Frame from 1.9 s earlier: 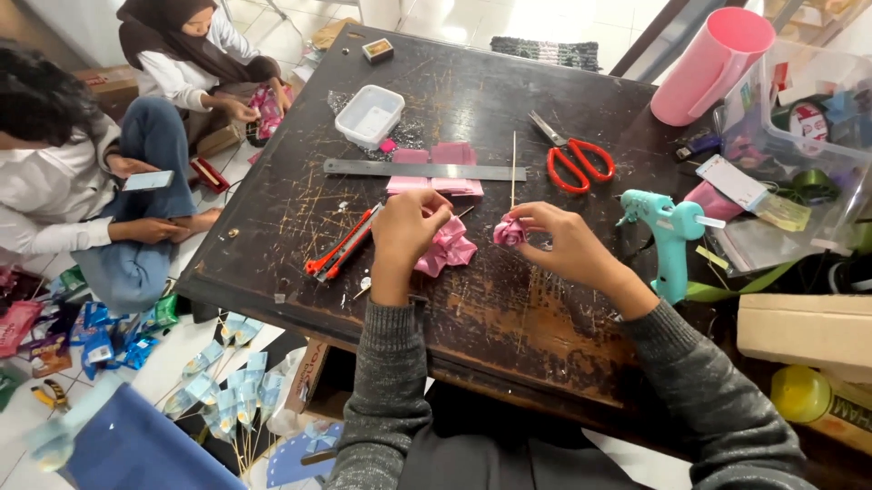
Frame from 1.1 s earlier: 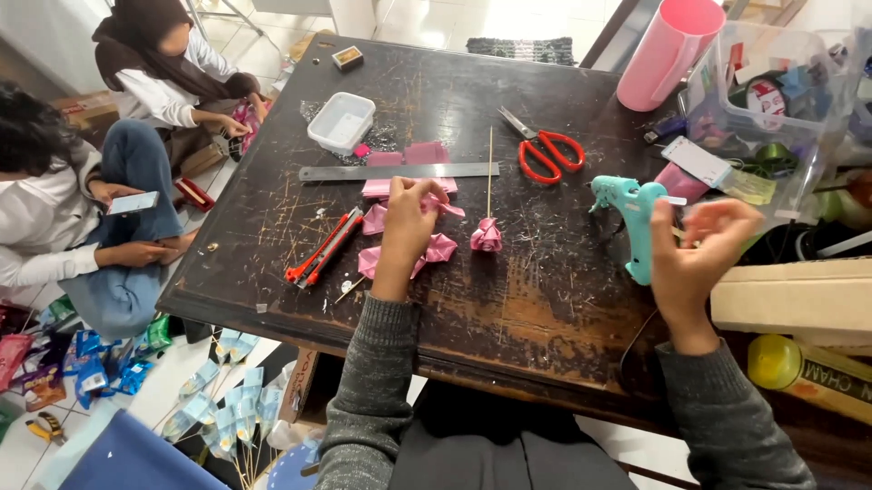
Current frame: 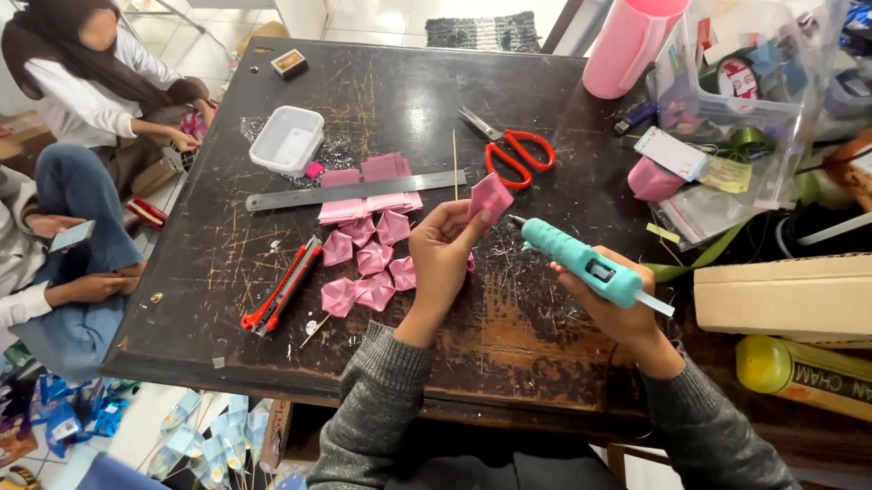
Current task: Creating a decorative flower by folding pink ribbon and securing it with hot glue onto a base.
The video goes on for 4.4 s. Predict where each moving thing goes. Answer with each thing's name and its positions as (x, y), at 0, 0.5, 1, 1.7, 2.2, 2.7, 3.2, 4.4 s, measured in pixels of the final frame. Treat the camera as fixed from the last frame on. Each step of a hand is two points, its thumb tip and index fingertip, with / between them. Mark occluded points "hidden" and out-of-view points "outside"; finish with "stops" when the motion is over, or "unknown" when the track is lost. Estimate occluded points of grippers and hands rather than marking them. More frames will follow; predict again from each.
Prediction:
pink ribbon rose on a wooden skewer: (469, 259) (469, 259) (469, 259) (469, 259) (469, 259) (469, 259) (469, 259) (466, 220)
teal hot glue gun: (586, 265) (580, 269) (587, 260) (593, 258) (597, 260) (596, 259) (619, 225) (615, 226)
folded pink ribbon petal: (490, 199) (498, 204) (497, 204) (507, 211) (519, 218) (516, 217) (463, 189) (413, 185)
left hand: (496, 212)/(483, 201) (503, 215)/(491, 203) (502, 217)/(489, 205) (511, 223)/(500, 210) (516, 229)/(510, 219) (514, 228)/(505, 217) (454, 207)/(450, 190) (404, 202)/(395, 192)
right hand: (548, 268)/(562, 268) (558, 269)/(575, 281) (566, 262)/(587, 281) (567, 262)/(590, 279) (571, 266)/(593, 282) (571, 262)/(593, 282) (586, 230)/(614, 248) (474, 238)/(460, 205)

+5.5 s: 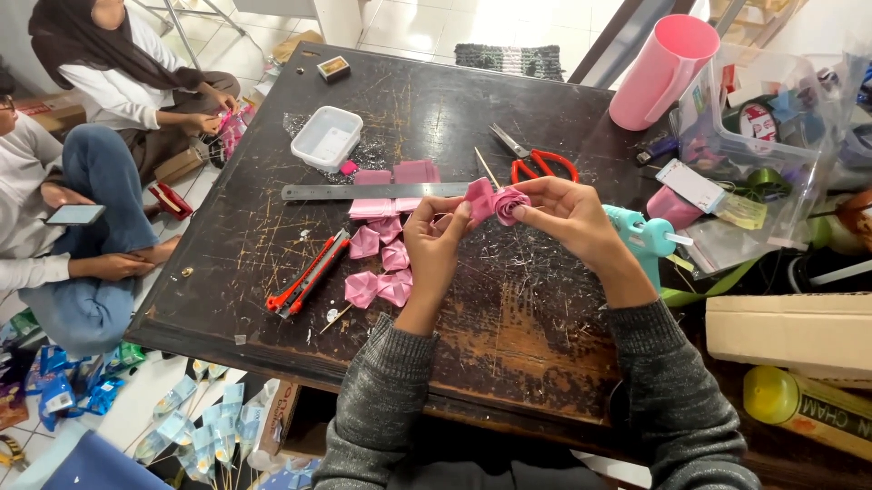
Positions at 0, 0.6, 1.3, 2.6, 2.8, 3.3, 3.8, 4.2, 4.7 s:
pink ribbon rose on a wooden skewer: (510, 206) (512, 206) (505, 205) (499, 211) (498, 211) (495, 213) (488, 222) stops
left hand: (470, 203)/(464, 199) (475, 206)/(473, 203) (475, 209)/(474, 202) (486, 236)/(493, 198) (495, 232)/(494, 194) (497, 233)/(492, 195) (497, 230)/(497, 201) (504, 230)/(504, 206) (499, 225)/(497, 210)
right hand: (512, 216)/(510, 189) (513, 216)/(511, 188) (508, 216)/(508, 192) (504, 218)/(506, 197) (503, 219)/(507, 197) (499, 219)/(502, 202) (500, 219)/(498, 216) (520, 201)/(508, 203) (514, 213)/(507, 197)

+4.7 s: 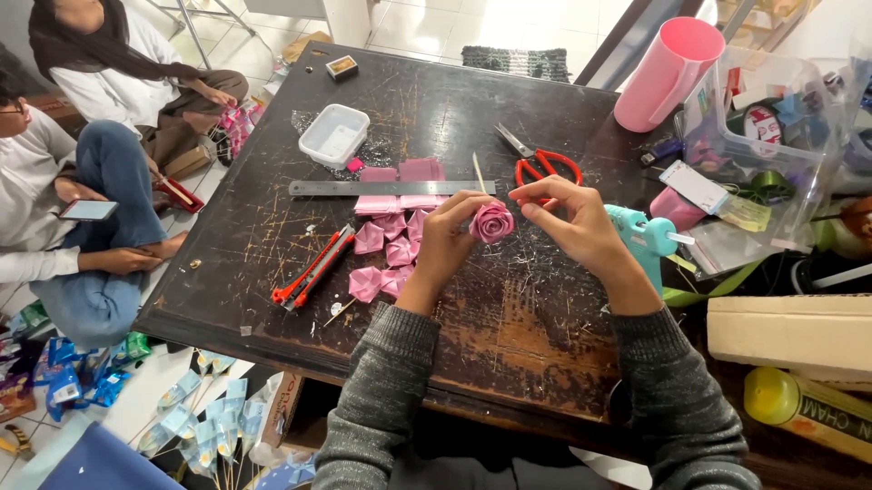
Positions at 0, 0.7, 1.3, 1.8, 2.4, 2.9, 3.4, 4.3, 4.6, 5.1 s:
pink ribbon rose on a wooden skewer: (492, 222) (491, 223) (499, 228) (500, 216) (500, 215) (492, 218) (486, 207) (480, 238) stops
folded pink ribbon petal: hidden hidden hidden hidden hidden hidden hidden (437, 273) (437, 273) (462, 240)
left hand: (501, 221)/(500, 206) (494, 221)/(493, 213) (484, 218)/(505, 200) (490, 214)/(490, 191) (482, 216)/(503, 190) (471, 206)/(495, 190) (447, 199)/(488, 184) (424, 262)/(422, 244) (436, 277)/(433, 260) (454, 239)/(455, 243)
right hand: (517, 208)/(510, 193) (515, 213)/(506, 198) (502, 231)/(489, 206) (508, 220)/(502, 197) (503, 216)/(505, 194) (499, 222)/(501, 201) (512, 197)/(499, 186) (488, 243)/(483, 223) (506, 244)/(505, 221) (631, 285)/(676, 255)

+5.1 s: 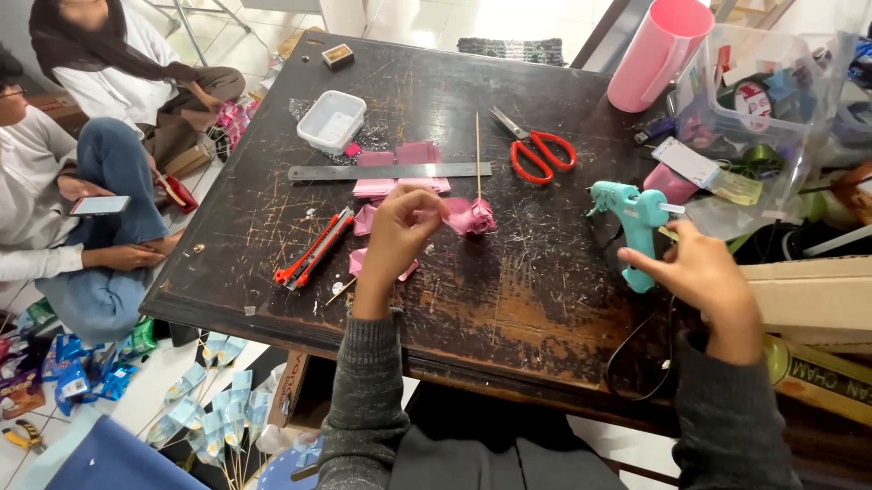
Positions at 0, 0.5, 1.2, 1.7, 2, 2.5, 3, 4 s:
teal hot glue gun: (634, 218) (621, 210) (576, 247) (572, 246) (580, 242) (578, 247) (588, 241) (592, 240)
folded pink ribbon petal: (455, 214) (501, 199) (498, 193) (501, 193) (504, 194) (505, 195) (510, 201) (521, 209)
left hand: (448, 214)/(449, 216) (505, 211)/(497, 196) (495, 199)/(489, 185) (500, 204)/(489, 188) (501, 206)/(491, 191) (502, 205)/(494, 190) (509, 210)/(502, 195) (518, 219)/(514, 206)
right hand: (621, 255)/(666, 227) (594, 214)/(609, 232) (558, 256)/(570, 264) (556, 254)/(569, 265) (563, 249)/(579, 265) (559, 252)/(579, 271) (575, 248)/(576, 263) (573, 247)/(581, 262)

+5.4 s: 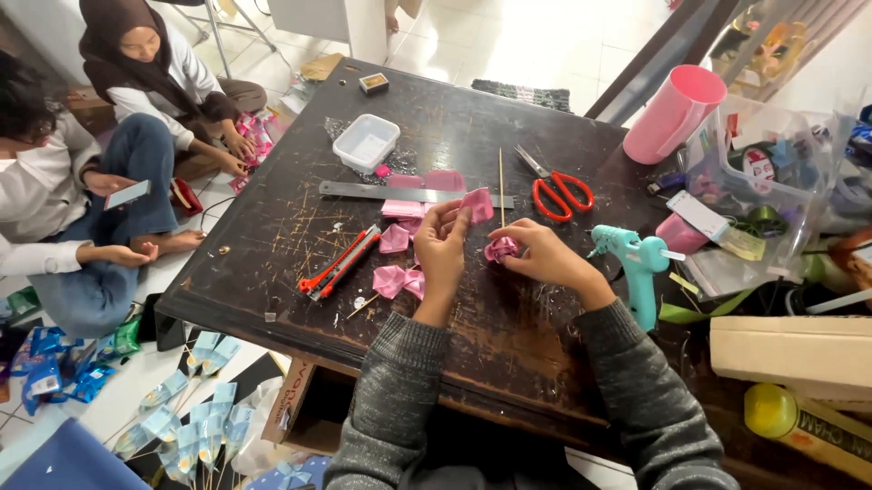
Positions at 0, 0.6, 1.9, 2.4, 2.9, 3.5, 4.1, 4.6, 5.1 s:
pink ribbon rose on a wooden skewer: (501, 248) (549, 165) (530, 177) (529, 176) (524, 180) (519, 183) (513, 185) stops
folded pink ribbon petal: (477, 206) (498, 167) (508, 181) (509, 181) hidden hidden hidden hidden hidden
left hand: (473, 210)/(462, 201) (496, 166)/(487, 171) (505, 181)/(496, 186) (506, 181)/(512, 163) (500, 192)/(515, 169) (503, 205)/(515, 169) (515, 200)/(508, 171) (499, 199)/(508, 173) (512, 201)/(514, 169)
right hand: (503, 262)/(489, 237) (552, 167)/(549, 155) (534, 177)/(534, 168) (533, 179)/(535, 170) (524, 182)/(529, 173) (519, 185)/(526, 179) (511, 191)/(520, 183) stops

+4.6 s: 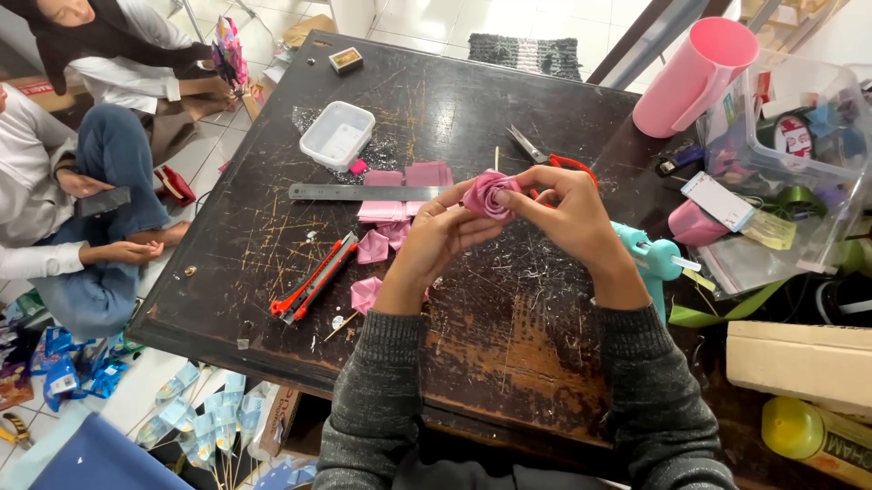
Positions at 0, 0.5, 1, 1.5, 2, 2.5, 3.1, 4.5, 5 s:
pink ribbon rose on a wooden skewer: (490, 196) (491, 199) (485, 205) (486, 205) (494, 208) (508, 209) (504, 195) (482, 230) (475, 234)
left hand: (480, 210)/(489, 177) (494, 212)/(494, 175) (492, 212)/(492, 186) (490, 207)/(492, 185) (495, 210)/(498, 187) (502, 209)/(506, 176) (462, 181)/(500, 167) (485, 204)/(490, 196) (425, 205)/(418, 213)
right hand: (496, 202)/(502, 190) (496, 204)/(500, 193) (488, 210)/(495, 201) (509, 196)/(508, 190) (535, 219)/(502, 181) (513, 226)/(503, 185) (511, 211)/(509, 170) (491, 243)/(485, 210) (486, 244)/(481, 224)

